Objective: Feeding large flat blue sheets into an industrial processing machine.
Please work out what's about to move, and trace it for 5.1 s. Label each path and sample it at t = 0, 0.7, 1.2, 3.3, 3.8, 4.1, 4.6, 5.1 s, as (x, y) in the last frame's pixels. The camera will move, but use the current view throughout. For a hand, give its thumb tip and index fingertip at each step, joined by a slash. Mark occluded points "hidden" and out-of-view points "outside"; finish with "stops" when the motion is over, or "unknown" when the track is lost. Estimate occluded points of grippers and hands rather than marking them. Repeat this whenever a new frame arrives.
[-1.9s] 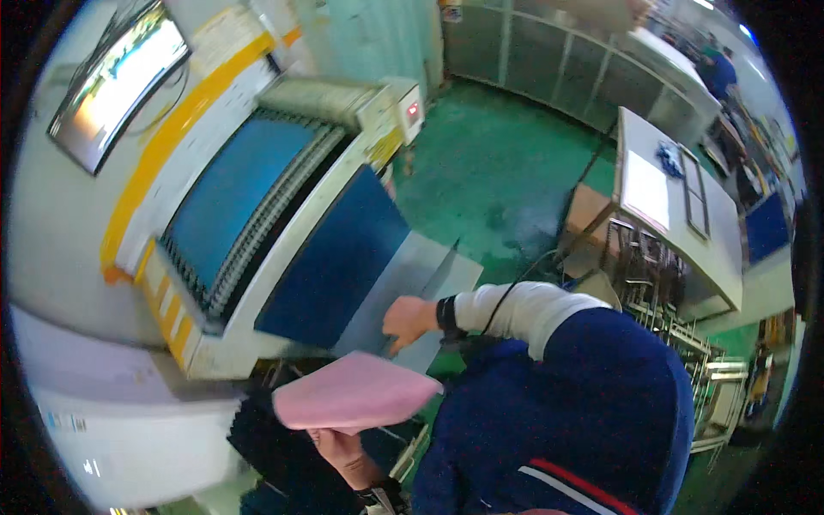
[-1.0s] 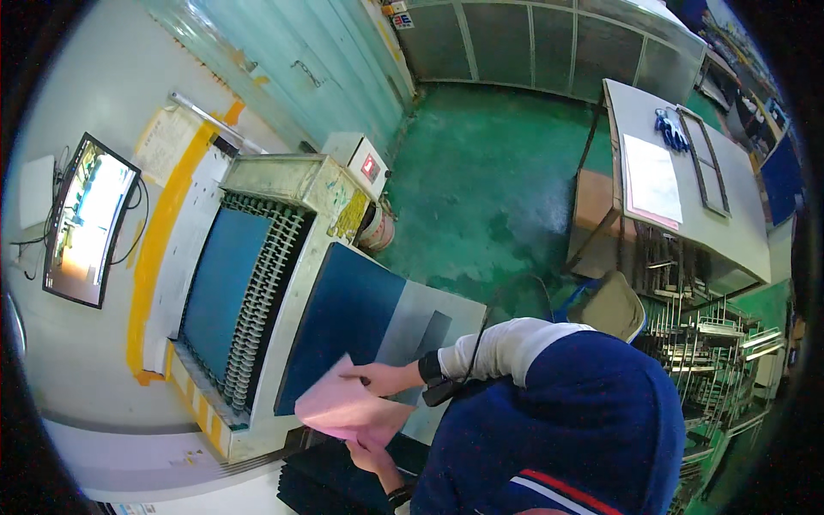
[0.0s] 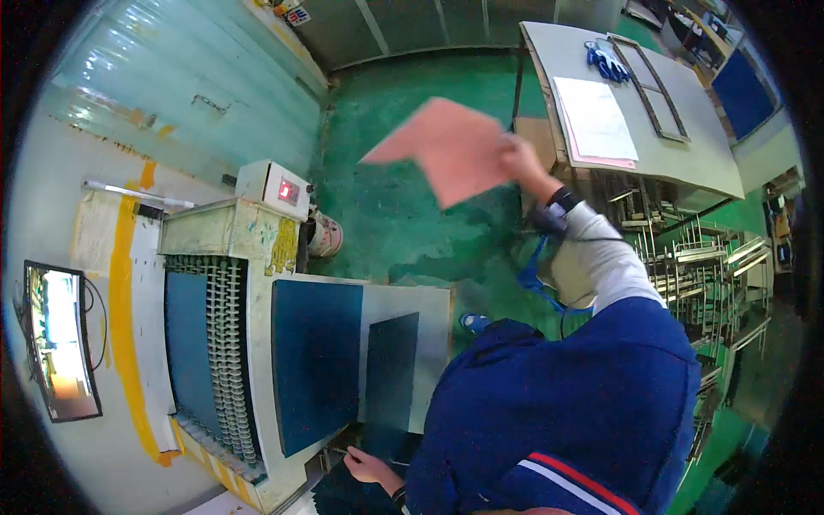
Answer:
pink paper sheet: (448, 148) (587, 125) stops
large blue sheet: (389, 384) (387, 385) (380, 384) (382, 415) (314, 386) (247, 351) (239, 396) (228, 379)
left hand: (349, 449)/(353, 453) (342, 444)/(344, 449) (347, 439)/(354, 444) (401, 495)/(391, 505) (406, 497)/(397, 500) (407, 499)/(400, 500) (410, 501)/(403, 503) (433, 497)/(417, 508)
right hand: (502, 156)/(495, 142) (637, 156)/(638, 156) (557, 239)/(563, 237) (378, 399)/(374, 390) (307, 359)/(306, 343) (294, 317)/(278, 298) (270, 369)/(272, 361) (258, 360)/(263, 359)

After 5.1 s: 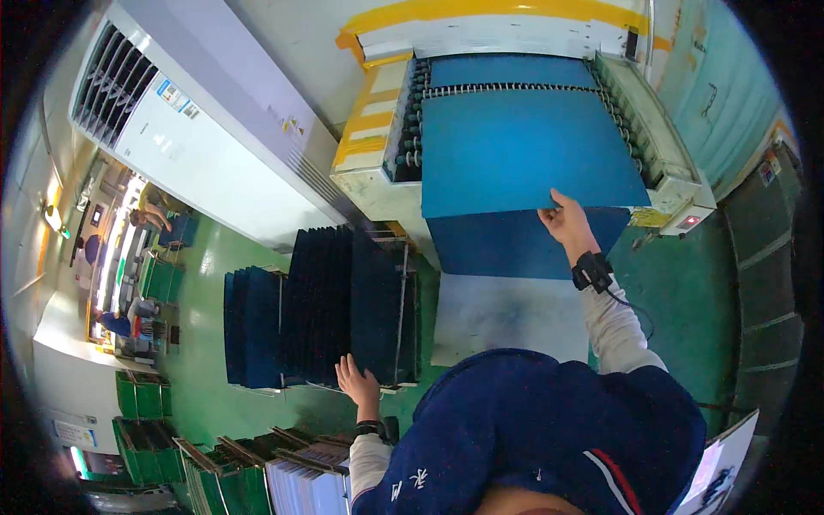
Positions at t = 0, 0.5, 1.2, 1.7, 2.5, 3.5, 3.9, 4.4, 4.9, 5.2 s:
large blue sheet: (528, 149) (536, 142) (538, 138) (502, 123) stops
large blue sheet: (515, 245) (515, 245) (515, 245) (515, 245) (515, 245) (499, 256) (505, 285) (502, 290) (499, 295) (501, 297)
left hand: (365, 371)/(348, 355) (376, 369)/(347, 354) (376, 370)/(345, 354) (380, 370)/(347, 353) (383, 367)/(351, 352) (385, 366)/(352, 352) (384, 366)/(352, 352) (373, 362)/(355, 351) (366, 360)/(364, 357) (366, 361)/(365, 358)
right hand: (554, 190)/(552, 193) (550, 182)/(543, 191) (532, 201)/(531, 203) (536, 222)/(535, 201) (542, 233)/(538, 205) (542, 239)/(541, 226) (533, 267)/(538, 257) (523, 280)/(525, 263) (521, 286)/(525, 269) (523, 291)/(527, 279)

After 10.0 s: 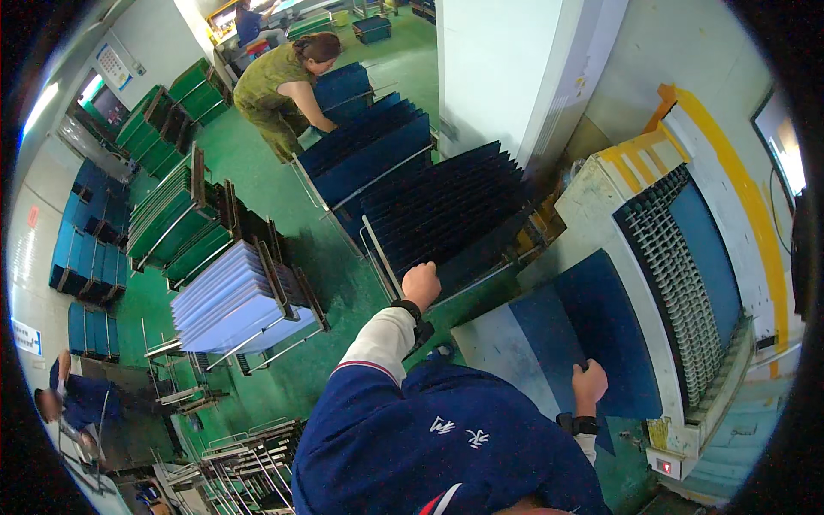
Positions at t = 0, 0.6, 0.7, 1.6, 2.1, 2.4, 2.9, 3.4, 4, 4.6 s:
large blue sheet: (556, 357) (556, 355) (556, 356) (557, 354) (552, 356) (591, 349) (678, 336) (679, 311) (685, 295) (693, 289)
right hand: (577, 368)/(590, 363) (575, 369)/(586, 365) (575, 369)/(586, 366) (578, 368)/(589, 364) (571, 375)/(584, 369) (612, 390)/(623, 388) (656, 414)/(663, 408) (668, 362)/(663, 362) (666, 344)/(658, 343) (653, 343)/(647, 341)

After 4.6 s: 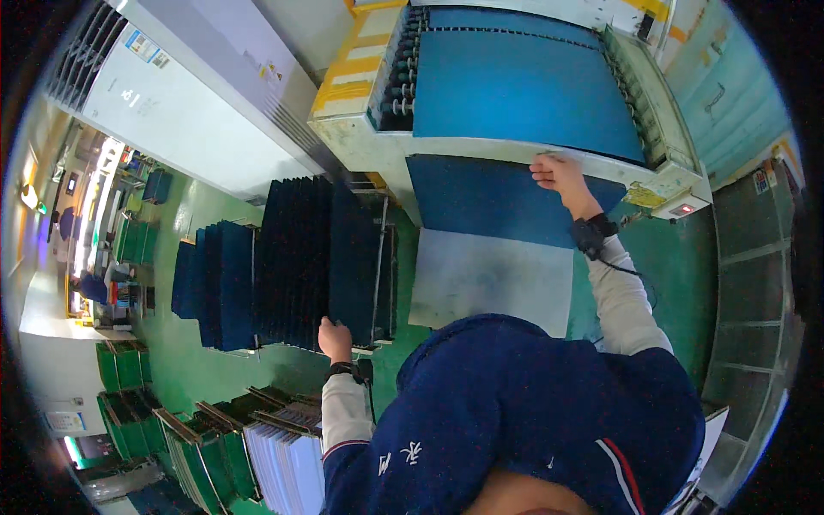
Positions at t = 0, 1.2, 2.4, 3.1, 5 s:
large blue sheet: (502, 198) (513, 199) (503, 226) (488, 244) (492, 241)
right hand: (544, 156)/(539, 159) (614, 202)/(626, 195) (536, 230)/(540, 221) (526, 242)/(529, 227) (525, 239)/(530, 220)

